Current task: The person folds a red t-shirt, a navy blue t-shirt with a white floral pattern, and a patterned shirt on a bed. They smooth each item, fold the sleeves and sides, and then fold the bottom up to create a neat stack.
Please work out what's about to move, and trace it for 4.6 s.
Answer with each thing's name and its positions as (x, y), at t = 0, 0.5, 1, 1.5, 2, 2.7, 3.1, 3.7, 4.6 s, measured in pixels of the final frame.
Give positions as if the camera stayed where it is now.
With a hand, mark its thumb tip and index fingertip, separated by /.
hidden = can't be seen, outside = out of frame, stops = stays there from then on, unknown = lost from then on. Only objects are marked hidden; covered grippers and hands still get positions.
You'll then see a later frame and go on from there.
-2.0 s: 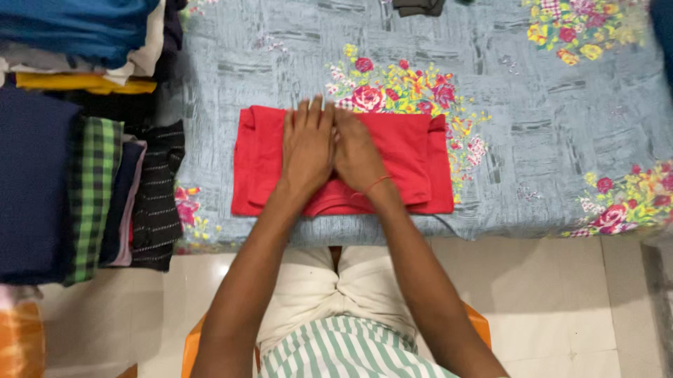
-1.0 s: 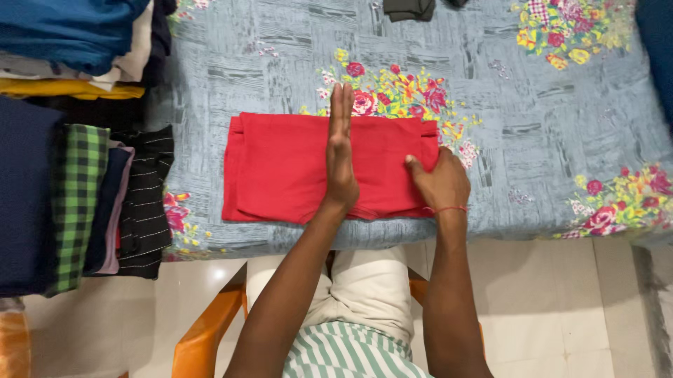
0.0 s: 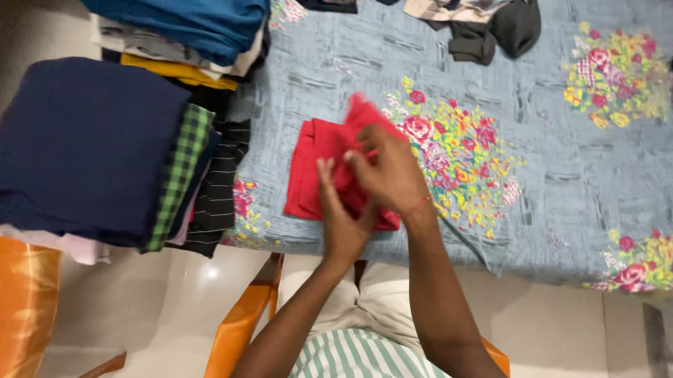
red t-shirt: (345, 166) (341, 166) (341, 164) (335, 163) (338, 163) (354, 136) (333, 166) (41, 102) (67, 122)
left hand: (381, 199)/(319, 161) (324, 187)/(284, 155) (305, 198)/(279, 162) (311, 177)/(286, 148) (346, 131)/(360, 85) (326, 130)/(308, 115) (299, 167)/(283, 152) (1, 214)/outside (37, 254)/outside
right hand: (350, 154)/(361, 139) (368, 173)/(376, 150) (354, 181)/(362, 162) (365, 174)/(385, 179) (363, 196)/(383, 168) (412, 174)/(415, 153) (365, 176)/(385, 140) unknown

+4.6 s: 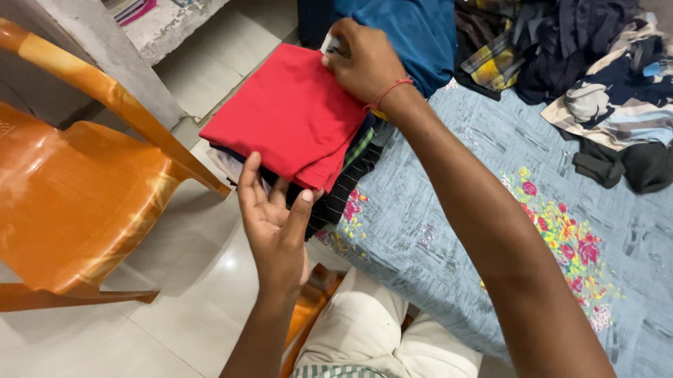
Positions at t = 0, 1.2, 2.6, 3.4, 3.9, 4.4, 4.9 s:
navy t-shirt with white floral pattern: (620, 82) (620, 82) (635, 108) (530, 240) outside outside outside
left hand: (309, 195)/(260, 154) (466, 220)/(478, 201) (513, 184)/(521, 163) (495, 212)/(505, 200) (563, 259)/(571, 226) (663, 233)/(644, 210) (653, 194)/(609, 184)
right hand: (325, 66)/(333, 41) (498, 216)/(506, 201) (554, 157)/(551, 156) (547, 246)/(571, 226) (670, 247)/outside (578, 309)/outside (655, 275)/(644, 267)

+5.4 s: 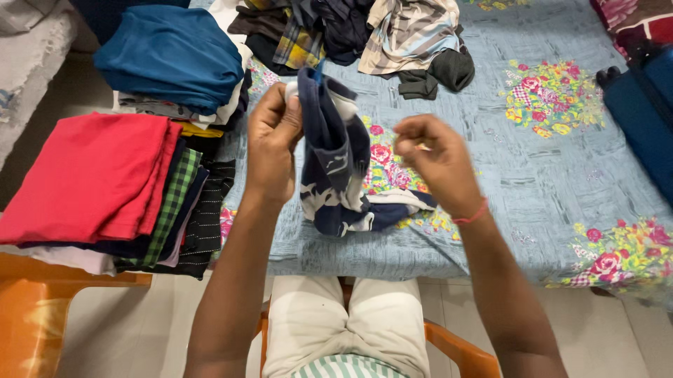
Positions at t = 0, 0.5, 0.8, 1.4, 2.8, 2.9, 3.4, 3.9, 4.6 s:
navy t-shirt with white floral pattern: (336, 163) (338, 173) (376, 153) (405, 103) (363, 115) (356, 127) (357, 138) (359, 148) (361, 152)
left hand: (293, 93)/(306, 100) (290, 103)/(314, 101) (325, 154)/(313, 93) (216, 17)/(206, 6) (287, 12)/outside (301, 35)/(287, 0) (317, 201)/(302, 177) (326, 245)/(314, 204) (262, 229)/(270, 213)
right hand: (402, 146)/(401, 131) (370, 158)/(362, 150) (438, 88)/(436, 90) (605, 55)/(626, 22) (491, 10)/outside (448, 57)/(464, 25) (416, 207)/(432, 185) (464, 216)/(468, 203) (465, 247)/(476, 227)

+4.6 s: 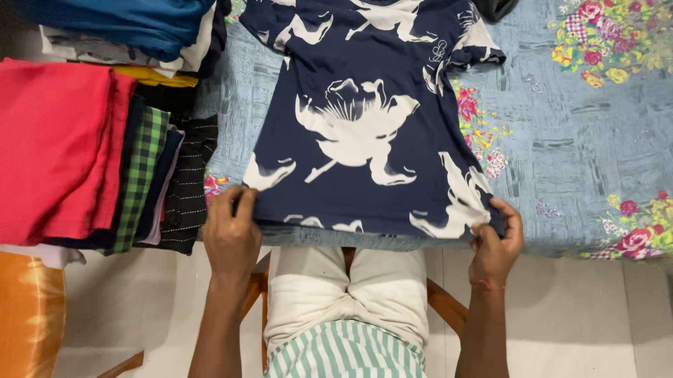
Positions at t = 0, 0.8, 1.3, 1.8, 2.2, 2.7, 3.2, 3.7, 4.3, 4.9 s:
left hand: (243, 207)/(251, 191) (387, 81)/(405, 64) (461, 47)/(461, 16) (459, 61)/(459, 31) (456, 61)/(458, 34) (474, 94)/(485, 65) (486, 17)/outside (515, 9)/(525, 3) outside (440, 18)/outside
right hand: (478, 225)/(493, 204) (480, 69)/(498, 55) (531, 37)/(542, 29) (489, 53)/(505, 48) (523, 59)/(531, 62) (502, 54)/(523, 38) (514, 44)/(531, 30) (529, 40)/(547, 25) (540, 21)/(562, 9) (473, 62)/(475, 37)

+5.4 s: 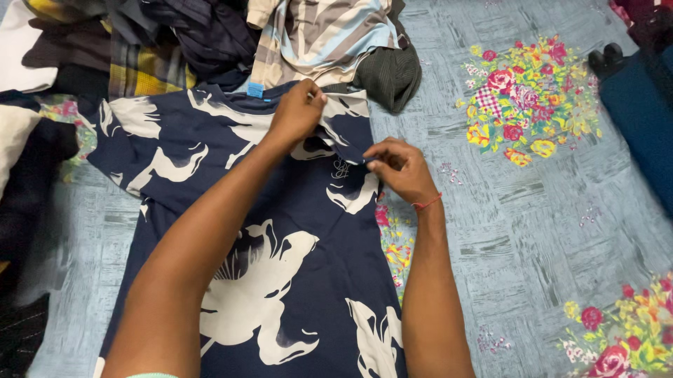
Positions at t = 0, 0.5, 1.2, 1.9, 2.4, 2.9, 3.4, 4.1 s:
navy t-shirt with white floral pattern: (261, 239) (262, 239) (259, 237) (261, 234) (261, 236) (255, 230) (249, 220) (243, 219)
left hand: (326, 94)/(319, 96) (342, 102)/(335, 85) (372, 99)/(358, 90) (331, 55)/(330, 53) (287, 209)/(278, 177) (137, 161)/(95, 148) (135, 157)/(137, 154) (140, 143)/(142, 148)
right hand: (370, 166)/(367, 160) (370, 163)/(379, 160) (370, 176)/(383, 178) (371, 174)/(387, 181) (351, 174)/(349, 164) (271, 157)/(276, 149) (128, 96)/(106, 86) (86, 91)/(75, 69)

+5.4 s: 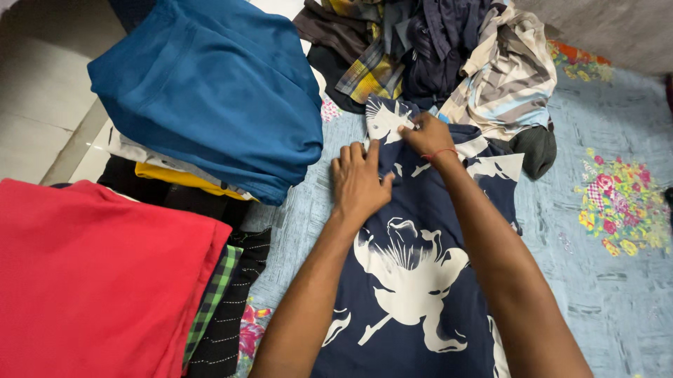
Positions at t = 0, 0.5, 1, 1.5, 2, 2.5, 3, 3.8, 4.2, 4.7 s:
navy t-shirt with white floral pattern: (415, 242) (418, 243) (418, 245) (421, 247) (419, 250) (425, 255) (417, 257) (405, 255) (431, 263) (425, 261)
left hand: (392, 176)/(374, 140) (379, 177)/(377, 140) (373, 165)/(374, 144) (378, 168)/(376, 149) (366, 170)/(375, 153) (371, 170)/(374, 152) (371, 148)/(368, 126) (377, 112)/(367, 95) (370, 227)/(363, 191) (330, 332)/(313, 296)
right hand: (401, 126)/(418, 117) (436, 120)/(448, 125) (452, 130)/(457, 122) (387, 176)/(420, 130) (399, 191)/(399, 182) (401, 195)/(401, 176) (522, 171)/(528, 161) (499, 160)/(512, 154) (506, 280)/(525, 259) outside

